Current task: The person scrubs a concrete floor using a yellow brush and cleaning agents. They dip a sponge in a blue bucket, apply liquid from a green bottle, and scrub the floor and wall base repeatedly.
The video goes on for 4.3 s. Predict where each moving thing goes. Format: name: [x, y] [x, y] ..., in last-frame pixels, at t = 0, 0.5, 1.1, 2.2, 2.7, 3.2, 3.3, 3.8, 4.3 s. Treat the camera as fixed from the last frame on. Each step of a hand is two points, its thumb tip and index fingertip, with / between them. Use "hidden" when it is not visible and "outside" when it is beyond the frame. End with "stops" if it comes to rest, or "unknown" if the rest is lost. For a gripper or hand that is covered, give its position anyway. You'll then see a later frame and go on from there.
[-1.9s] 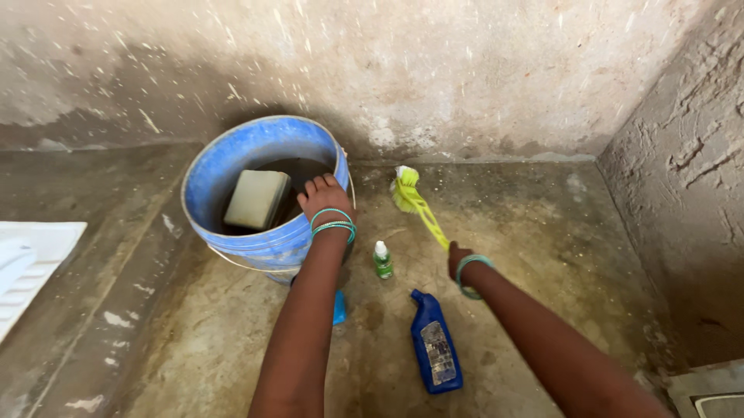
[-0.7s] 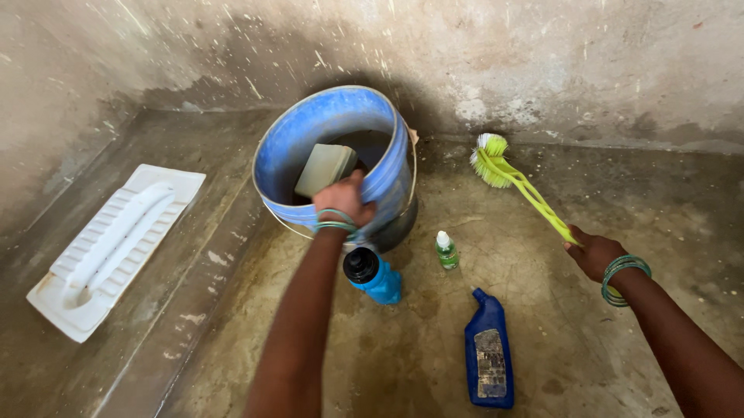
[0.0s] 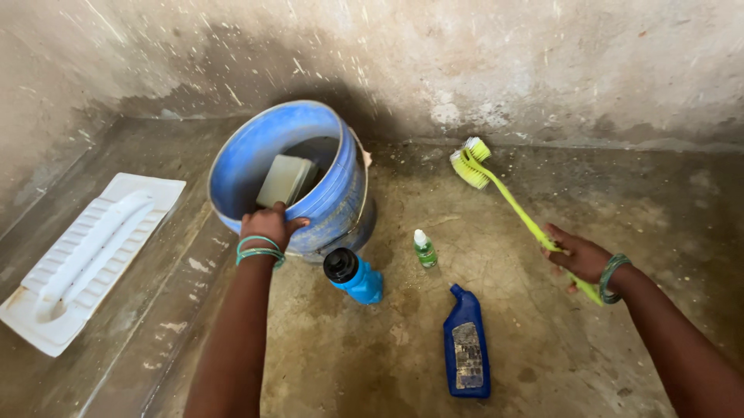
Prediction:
blue plastic bucket: [293, 181] [256, 207] [252, 205] [251, 212] [259, 210] stops
yellow long-handled scrub brush: [518, 210] [471, 194] [479, 202] [447, 219] [406, 215] [427, 209] [402, 209] [462, 201] [438, 187]
left hand: [309, 221]/[281, 217] [318, 208]/[294, 212] [302, 203]/[296, 200] [307, 207]/[297, 194] [317, 214]/[302, 186] [316, 218]/[303, 195] [310, 227]/[302, 199] [322, 207]/[307, 192] [335, 195]/[314, 169]
right hand: [545, 254]/[547, 225] [519, 242]/[516, 224] [538, 245]/[524, 221] [510, 248]/[492, 224] [459, 254]/[447, 231] [480, 244]/[467, 219] [453, 242]/[440, 221] [517, 236]/[505, 211] [490, 215]/[484, 197]

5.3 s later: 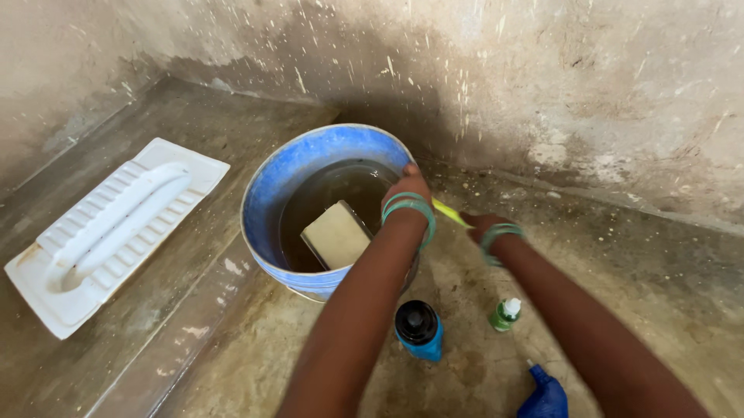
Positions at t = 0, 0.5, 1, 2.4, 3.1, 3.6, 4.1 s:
blue plastic bucket: [330, 214] [328, 218] [324, 220] [235, 259] [237, 274] [234, 262] [235, 266]
yellow long-handled scrub brush: [442, 208] [449, 200] [483, 205] [479, 217] [413, 232] [396, 217] [400, 213]
left hand: [419, 188]/[405, 171] [416, 181]/[406, 178] [412, 180]/[409, 180] [324, 232]/[308, 219] [333, 261]/[304, 234] [333, 240]/[310, 217] [328, 246]/[305, 221]
right hand: [470, 229]/[462, 211] [496, 241]/[488, 222] [541, 255]/[528, 232] [531, 259]/[523, 233] [439, 269]/[441, 258] [425, 260]/[426, 251] [438, 253]/[437, 243]

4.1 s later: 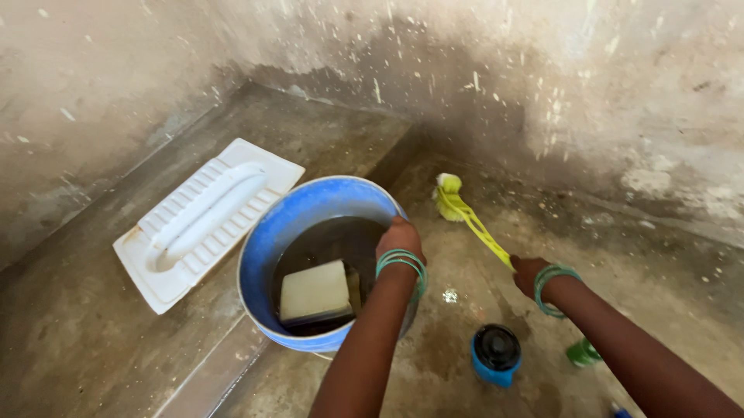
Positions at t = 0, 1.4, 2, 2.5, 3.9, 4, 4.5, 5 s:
yellow long-handled scrub brush: [477, 226] [460, 195] [432, 204] [409, 206] [445, 200] [430, 227] [436, 232] [439, 250]
right hand: [515, 272]/[513, 261] [488, 239]/[490, 225] [458, 247]/[465, 244] [434, 267]/[438, 254] [473, 242]/[474, 230] [476, 260]/[473, 244] [475, 266]/[472, 249] [470, 277]/[469, 261]

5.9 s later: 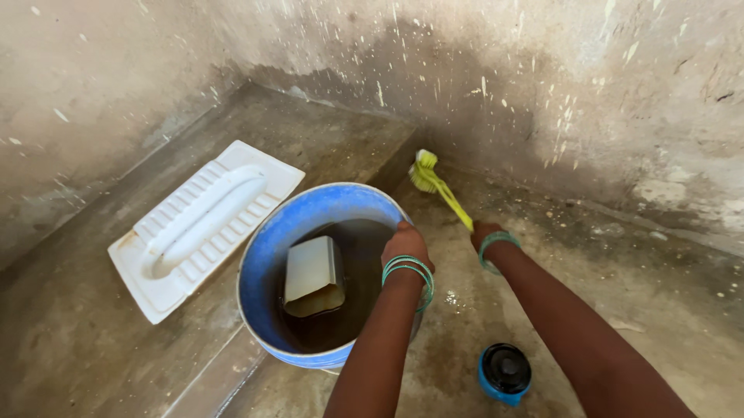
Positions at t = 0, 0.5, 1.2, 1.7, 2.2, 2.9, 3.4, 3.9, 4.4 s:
yellow long-handled scrub brush: [448, 197] [439, 227] [460, 202] [587, 234] [515, 239] [516, 257] [476, 222] [490, 221] [598, 253]
left hand: [426, 266]/[402, 234] [425, 264]/[401, 231] [422, 261]/[397, 227] [421, 262]/[397, 231] [423, 258]/[398, 226] [420, 257]/[396, 224] [420, 259]/[395, 226] [423, 257]/[397, 224] [397, 225]/[375, 213]
right hand: [473, 232]/[474, 228] [485, 263]/[482, 248] [488, 251]/[490, 233] [656, 297]/[653, 267] [584, 291]/[575, 264] [580, 309]/[573, 285] [527, 262]/[525, 246] [534, 261]/[535, 244] [661, 314]/[660, 291]

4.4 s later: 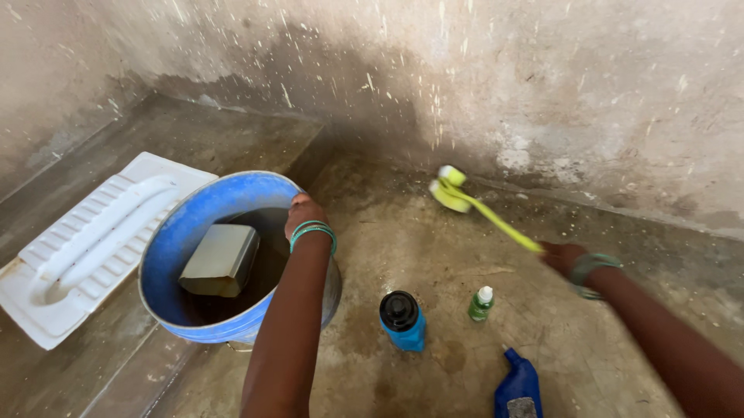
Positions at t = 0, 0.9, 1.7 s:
yellow long-handled scrub brush: [488, 214] [401, 208] [404, 209]
left hand: [311, 208]/[290, 200] [332, 231]/[303, 207] [339, 221]/[306, 201]
right hand: [536, 255]/[536, 238] [450, 230]/[447, 214] [433, 242]/[438, 238]

